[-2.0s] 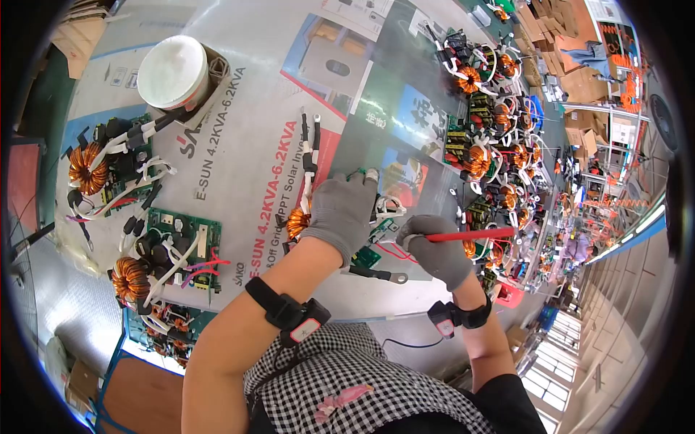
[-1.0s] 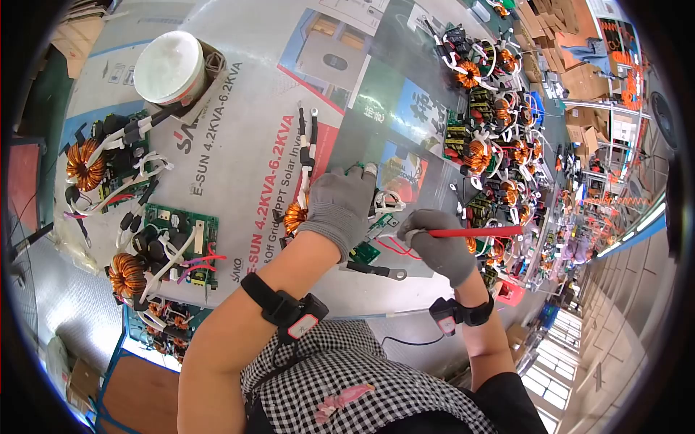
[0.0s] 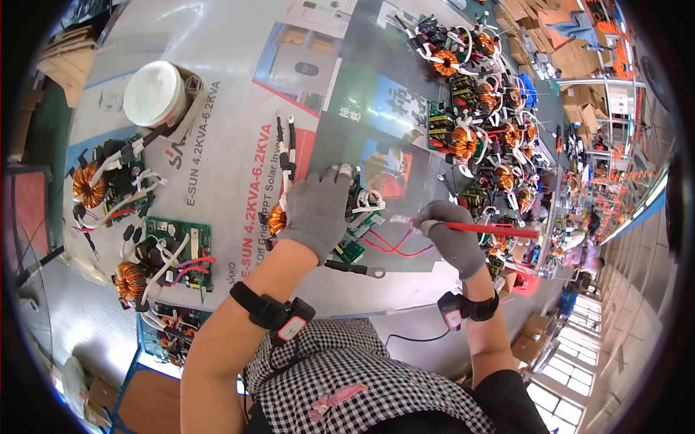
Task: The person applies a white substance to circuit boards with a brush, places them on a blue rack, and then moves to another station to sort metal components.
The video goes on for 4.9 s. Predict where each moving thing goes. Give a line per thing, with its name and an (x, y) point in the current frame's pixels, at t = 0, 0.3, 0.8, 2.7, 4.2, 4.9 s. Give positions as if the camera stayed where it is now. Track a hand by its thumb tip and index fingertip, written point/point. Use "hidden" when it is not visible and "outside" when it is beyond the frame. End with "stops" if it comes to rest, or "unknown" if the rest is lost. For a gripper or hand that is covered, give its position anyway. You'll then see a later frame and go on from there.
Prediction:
red-handled brush: (465, 227) (469, 230) (435, 215) (297, 68) (483, 248) (486, 253)
green circuit board with copper coil: (326, 217) (331, 220) (334, 220) (315, 220) (342, 190) (408, 81)
left hand: (338, 209)/(341, 168) (346, 234)/(340, 178) (339, 230)/(352, 180) (342, 223)/(344, 207) (353, 204)/(353, 150) (222, 266)/(183, 197)
right hand: (425, 224)/(420, 224) (437, 207)/(425, 201) (408, 195)/(400, 197) (207, 74)/(185, 83) (470, 221)/(468, 218) (476, 232)/(472, 228)

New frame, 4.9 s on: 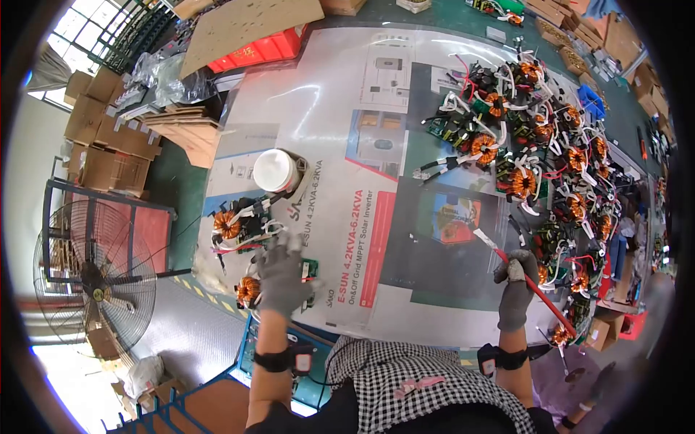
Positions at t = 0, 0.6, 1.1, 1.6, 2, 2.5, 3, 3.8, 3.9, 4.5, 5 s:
red-handled brush: (527, 280) (468, 286) (437, 307) (457, 317) (456, 300) (444, 278) (440, 279) (459, 267) (457, 267) (480, 276) (465, 279)
green circuit board with copper coil: (280, 284) (355, 279) (379, 268) (374, 274) (385, 271) (389, 272) (388, 273) (391, 274) (392, 274) (393, 276) (400, 273)
left hand: (319, 283)/(296, 235) (356, 288)/(340, 253) (361, 267)/(338, 236) (378, 279)/(359, 236) (380, 265)/(380, 239) (379, 264)/(381, 246) (379, 267)/(379, 245) (383, 267)/(383, 247) (384, 267)/(385, 248) (390, 273)/(390, 244) (384, 278)/(384, 247)
right hand: (515, 260)/(512, 257) (441, 273)/(436, 264) (432, 290)/(429, 286) (443, 297)/(449, 287) (423, 292)/(422, 290) (412, 278)/(413, 277) (411, 279)/(412, 278) (433, 271)/(437, 271) (428, 272)/(433, 272) (452, 278)/(452, 279) (433, 264)/(429, 259)

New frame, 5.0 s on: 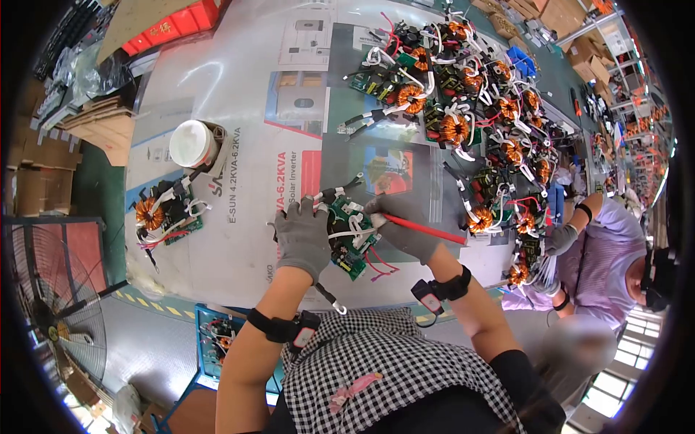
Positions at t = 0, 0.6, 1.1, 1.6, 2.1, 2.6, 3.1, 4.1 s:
red-handled brush: (413, 226) (415, 222) (407, 216) (427, 220) (413, 225) (396, 212) (479, 203) (273, 173)
green circuit board with copper coil: (339, 233) (345, 230) (345, 232) (346, 231) (335, 229) (339, 229) (362, 212) hidden
left hand: (324, 240)/(318, 207) (327, 244)/(325, 208) (326, 245)/(321, 211) (327, 245)/(325, 208) (310, 239)/(314, 201) (317, 239)/(317, 202) (346, 210)/(332, 178) (164, 218)/(147, 187)
right hand: (375, 215)/(369, 211) (382, 213)/(375, 212) (376, 210)/(372, 210) (390, 206)/(386, 204) (391, 215)/(383, 215) (376, 205)/(369, 204) (460, 182)/(455, 177) (251, 169)/(242, 163)

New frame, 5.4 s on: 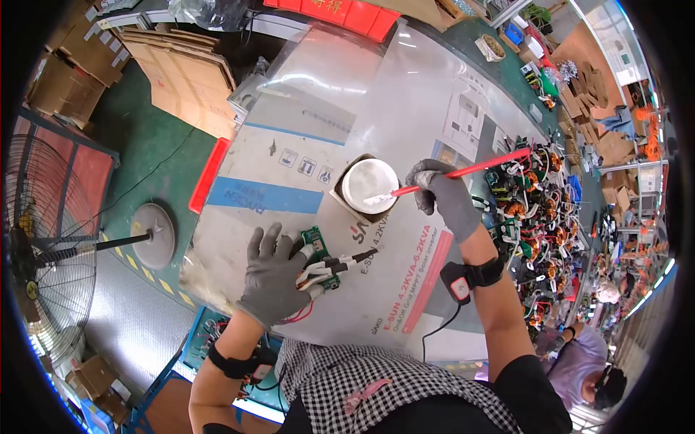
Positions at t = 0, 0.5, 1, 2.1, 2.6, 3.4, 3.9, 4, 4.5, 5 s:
red-handled brush: (447, 176) (459, 230) (371, 272) (386, 263) (384, 269) (383, 289) (379, 282) (373, 279) (368, 277) (474, 299)
green circuit board with copper coil: (301, 266) (298, 268) (285, 274) (278, 273) (279, 276) (306, 285) (308, 288) (307, 288) (307, 291) (357, 304)
left hand: (314, 283)/(308, 248) (309, 272)/(297, 246) (309, 271)/(292, 242) (305, 270)/(287, 239) (310, 272)/(294, 241) (314, 307)/(295, 266) (315, 305)/(297, 265) (316, 306)/(297, 265) (316, 306)/(298, 265) (346, 326)/(354, 288)
right hand: (422, 176)/(413, 184) (433, 225)/(423, 226) (333, 276)/(335, 278) (343, 266)/(342, 269) (344, 273)/(348, 276) (345, 277)/(342, 271) (340, 266)/(336, 263) (336, 262)/(333, 259) (332, 261)/(329, 258) (453, 285)/(456, 272)

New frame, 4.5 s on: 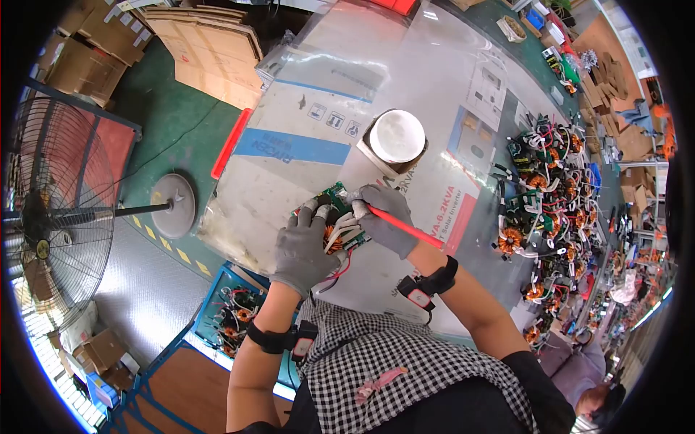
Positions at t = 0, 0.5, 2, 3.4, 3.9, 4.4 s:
red-handled brush: (393, 221) (501, 244) (254, 340) (255, 332) (248, 369) (421, 308)
green circuit board with copper coil: (332, 224) (362, 242) hidden hidden hidden (501, 65)
green circuit board with copper coil: hidden hidden (212, 336) (229, 317) (211, 353) (424, 274)
green circuit board with copper coil: hidden hidden (252, 335) (257, 336) (244, 386) (382, 310)
green circuit board with copper coil: hidden hidden (221, 334) (231, 333) (222, 368) (262, 248)
green circuit board with copper coil: hidden hidden (241, 353) (252, 349) (258, 389) (258, 317)
left hand: (338, 252)/(323, 208) (368, 277)/(378, 237) (265, 353)/(257, 353) (250, 342)/(251, 342) (252, 386)/(249, 385) (278, 303)/(281, 301)
right hand: (358, 203)/(355, 200) (480, 228)/(483, 213) (258, 345)/(251, 343) (256, 334)/(252, 332) (251, 381)/(248, 378) (403, 307)/(414, 306)

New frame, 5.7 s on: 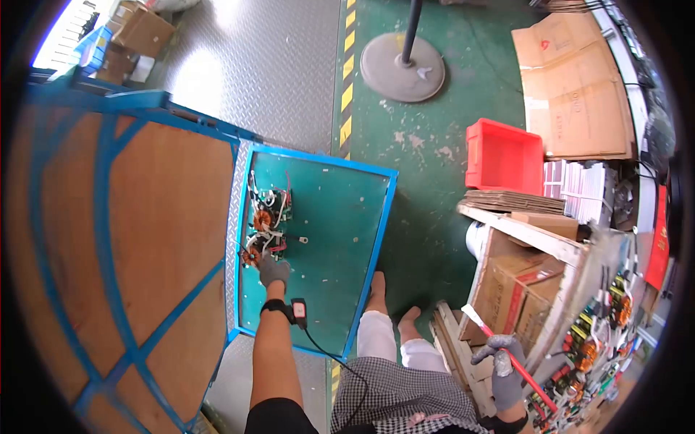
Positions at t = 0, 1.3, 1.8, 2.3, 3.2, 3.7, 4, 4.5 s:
red-handled brush: (510, 358) hidden hidden hidden hidden (616, 377) (617, 382) (609, 396)
green circuit board with copper coil: (269, 212) (522, 338) hidden (644, 313) (638, 325) stops
green circuit board with copper coil: (262, 250) (456, 396) hidden (660, 280) (653, 290) stops
left hand: (284, 262)/(265, 249) (521, 405)/(509, 397) unknown

